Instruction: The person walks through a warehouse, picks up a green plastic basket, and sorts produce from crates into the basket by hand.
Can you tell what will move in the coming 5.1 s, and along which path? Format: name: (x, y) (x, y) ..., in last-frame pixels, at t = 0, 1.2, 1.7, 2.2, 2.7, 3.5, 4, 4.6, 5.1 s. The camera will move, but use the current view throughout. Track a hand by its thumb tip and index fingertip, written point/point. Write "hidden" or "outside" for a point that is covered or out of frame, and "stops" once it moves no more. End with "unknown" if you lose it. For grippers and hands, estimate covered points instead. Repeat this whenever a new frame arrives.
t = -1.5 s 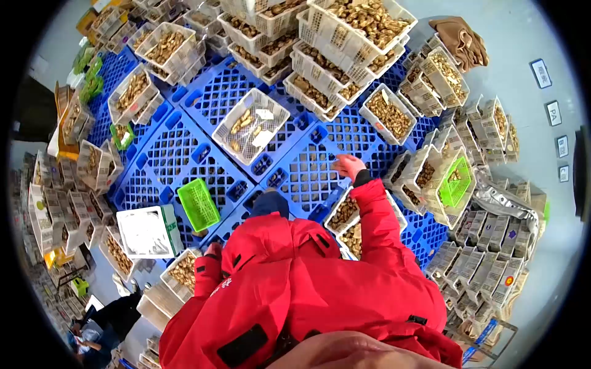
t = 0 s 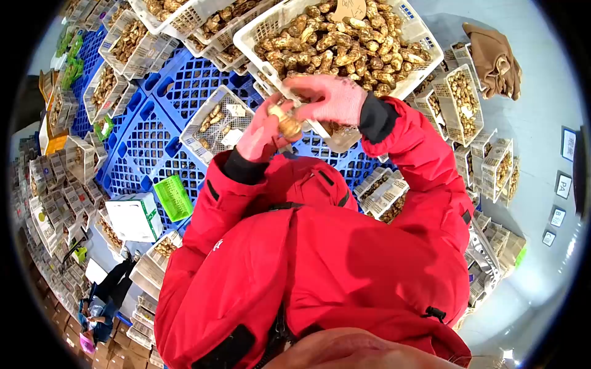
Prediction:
handful of brown matsutake mushrooms: (287, 123) (284, 127) (238, 143) (212, 216) (206, 306) (190, 299) (196, 305) (187, 289) (188, 288)
single pale matsutake mushroom: hidden hidden (395, 28) (232, 199) (190, 304) (156, 292) (154, 269) (174, 285) hidden
left hand: (267, 118)/(278, 101) (281, 129)/(289, 111) (234, 148)/(241, 129) (207, 217)/(208, 202) (202, 308)/(199, 301) (190, 303)/(190, 301) (197, 308)/(197, 306) (186, 290)/(187, 288) (191, 292)/(190, 288)
right hand: (308, 102)/(298, 79) (389, 45)/(399, 33) (408, 33)/(402, 19) (226, 202)/(214, 174) (188, 309)/(177, 295) (156, 295)/(156, 292) (155, 273)/(154, 268) (176, 287)/(174, 284) (181, 298)/(182, 296)

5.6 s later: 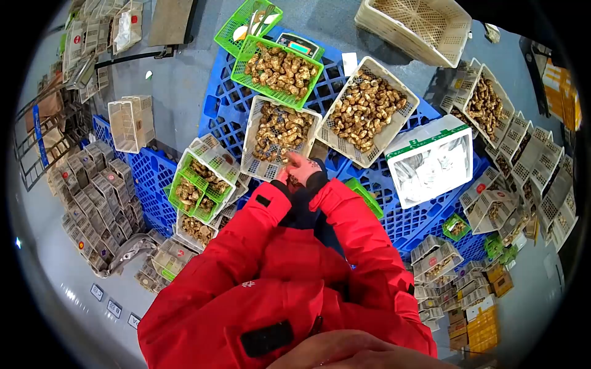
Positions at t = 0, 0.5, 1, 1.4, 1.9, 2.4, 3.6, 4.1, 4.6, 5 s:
handful of brown matsutake mushrooms: (292, 180) (295, 173) (298, 166) (298, 166) hidden hidden hidden hidden hidden hidden
left hand: (289, 163)/(298, 161) (285, 159)/(297, 158) (288, 157)/(299, 159) (288, 159)/(298, 160) (288, 161)/(296, 164) (288, 165)/(297, 166) (285, 161)/(295, 164) (259, 141)/(266, 143) (190, 108)/(207, 105) (204, 119)/(216, 112)
right hand: (289, 169)/(287, 154) (290, 172)/(291, 154) (299, 162)/(300, 148) (300, 162)/(299, 149) (299, 152)/(297, 141) (305, 152)/(304, 145) (300, 126)/(297, 114) (306, 147)/(303, 148) (378, 199)/(377, 199) (388, 222)/(386, 221)

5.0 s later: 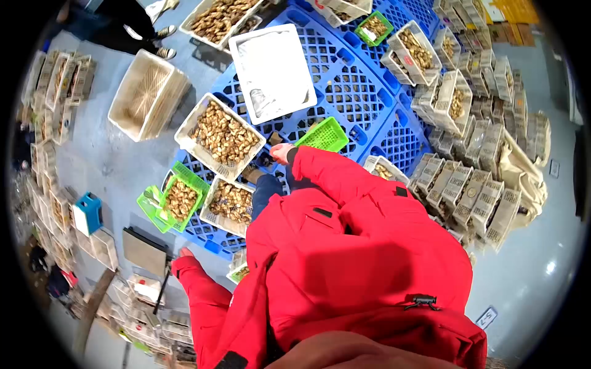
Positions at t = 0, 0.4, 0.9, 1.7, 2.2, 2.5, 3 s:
left hand: (173, 258)/(175, 250) (171, 233)/(175, 223) (187, 142)/(196, 134) (336, 15)/(335, 10) outside outside outside
right hand: (271, 154)/(270, 155) (365, 136)/(365, 135) (403, 140)/(402, 136) (430, 110)/(429, 110) (452, 78)/(451, 77) (463, 64)/(461, 60) (448, 31)/(449, 31)

